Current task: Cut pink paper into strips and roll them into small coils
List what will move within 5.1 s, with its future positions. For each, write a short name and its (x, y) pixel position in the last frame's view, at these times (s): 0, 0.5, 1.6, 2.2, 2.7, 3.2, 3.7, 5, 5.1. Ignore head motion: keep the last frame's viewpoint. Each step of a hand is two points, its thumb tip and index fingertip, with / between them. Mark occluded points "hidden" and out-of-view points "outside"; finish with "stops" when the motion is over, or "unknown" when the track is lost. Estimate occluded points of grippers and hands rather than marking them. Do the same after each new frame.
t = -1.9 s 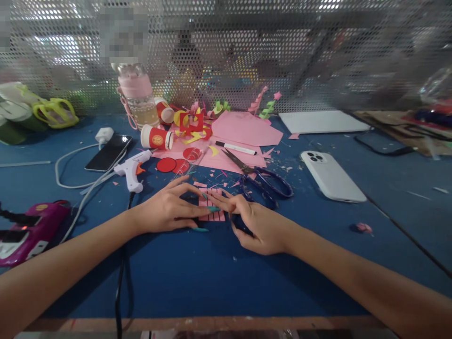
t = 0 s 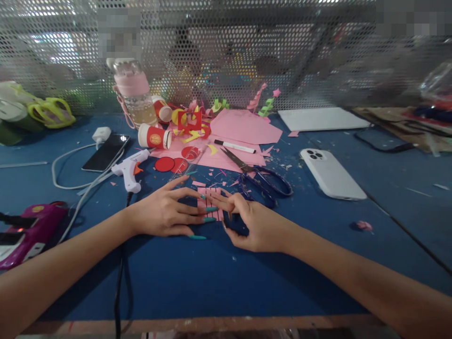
left hand: (195, 233)/(207, 222) (195, 235)/(209, 220) (194, 237)/(210, 214) (192, 240)/(204, 223) (189, 241)/(212, 209) (191, 242)/(211, 217) (191, 241)/(212, 217) unknown
right hand: (228, 227)/(219, 212) (229, 227)/(221, 212) (227, 226)/(222, 211) (227, 225)/(217, 204) (230, 225)/(225, 214) (230, 225)/(228, 218) stops

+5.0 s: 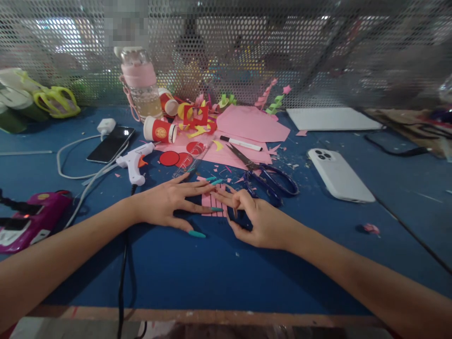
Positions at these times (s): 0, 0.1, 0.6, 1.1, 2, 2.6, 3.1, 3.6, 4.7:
right hand: (233, 218)/(232, 212) (232, 218)/(232, 213) (237, 214)/(237, 214) (231, 216)/(234, 212) (230, 216)/(232, 211) (209, 218)/(211, 187) (208, 216)/(213, 186) (205, 222)/(213, 185) (204, 232)/(212, 185)

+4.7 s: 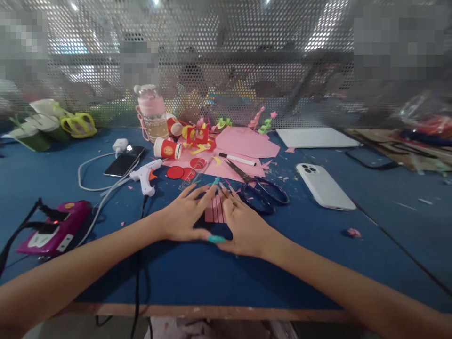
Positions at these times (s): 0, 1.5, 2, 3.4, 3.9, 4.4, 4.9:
small pink paper with black lines: (215, 208) (221, 179) (221, 175) (218, 176) (220, 173) (218, 175) (221, 169)
left hand: (218, 238)/(219, 188) (203, 189)/(205, 164) (217, 191)/(219, 168) (216, 195)/(225, 166) (222, 182)/(211, 174) (230, 184)/(214, 200) (223, 180)/(211, 197)
right hand: (209, 236)/(215, 195) (225, 176)/(224, 196) (224, 176)/(230, 195) (221, 179)/(236, 202) (224, 179)/(228, 200) (222, 184)/(222, 200) (226, 178)/(226, 195)

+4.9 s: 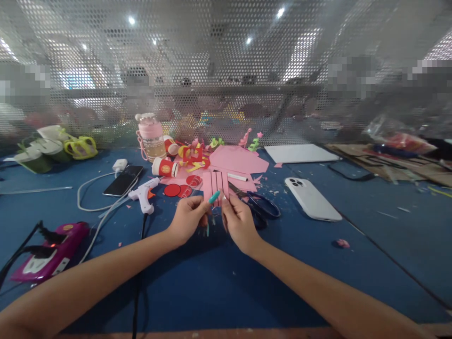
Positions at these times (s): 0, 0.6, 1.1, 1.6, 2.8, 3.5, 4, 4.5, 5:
small pink paper with black lines: (215, 187) (210, 189) (207, 190) (201, 195) (203, 202) (193, 193) (190, 190) (181, 187) (175, 186)
blue-handled scissors: (254, 201) (254, 201) (254, 201) (254, 201) (254, 201) (246, 201) stops
left hand: (218, 198)/(209, 214) (218, 200)/(209, 218) (220, 201)/(212, 220) (212, 191)/(207, 199) (198, 207)/(203, 195) (192, 198)/(205, 190) (187, 196)/(203, 189) (178, 192)/(195, 182) (171, 190)/(190, 179)
right hand: (221, 195)/(221, 211) (215, 198)/(224, 214) (213, 198)/(218, 213) (208, 202)/(220, 219) (215, 196)/(220, 207) (255, 213)/(259, 203) (246, 207)/(253, 206) unknown

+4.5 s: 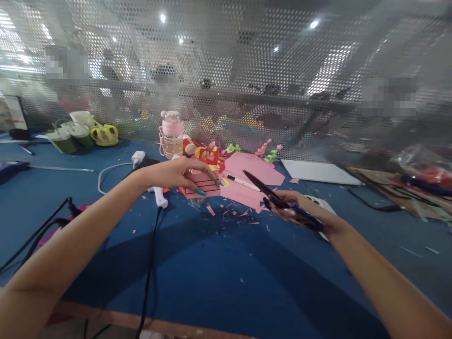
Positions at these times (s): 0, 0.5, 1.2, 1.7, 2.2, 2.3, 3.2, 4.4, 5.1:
small pink paper with black lines: (201, 185) (196, 183) (197, 188) (205, 198) (206, 200) (206, 200) (207, 201) (209, 204) (209, 205)
blue-handled scissors: (261, 205) (266, 206) (267, 215) (267, 221) (266, 222) stops
left hand: (197, 189)/(215, 182) (192, 186)/(211, 178) (195, 192)/(214, 184) (201, 204)/(224, 195) (202, 204)/(225, 198) (203, 203)/(225, 198) (203, 203)/(225, 198) (207, 206)/(227, 201) (206, 208)/(228, 201)

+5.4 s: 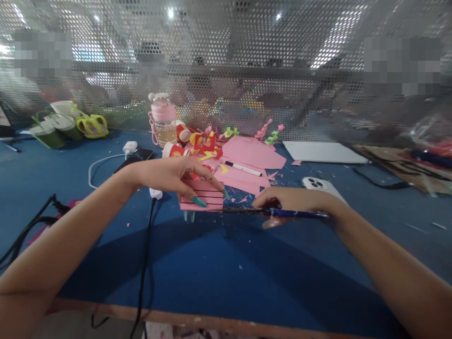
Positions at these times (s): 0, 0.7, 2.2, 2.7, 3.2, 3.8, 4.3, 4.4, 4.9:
blue-handled scissors: (267, 212) (260, 215) (258, 214) (260, 215) (262, 215) (254, 215) stops
left hand: (200, 200)/(223, 191) (200, 201)/(227, 194) (202, 199)/(225, 195) (200, 200)/(227, 200) stops
right hand: (259, 233)/(276, 217) (255, 230)/(264, 225) (255, 229)/(268, 222) (258, 235)/(271, 223) (260, 237)/(273, 222) (257, 230)/(263, 232) (253, 229)/(262, 225) (253, 230)/(263, 225) (255, 236)/(266, 223)

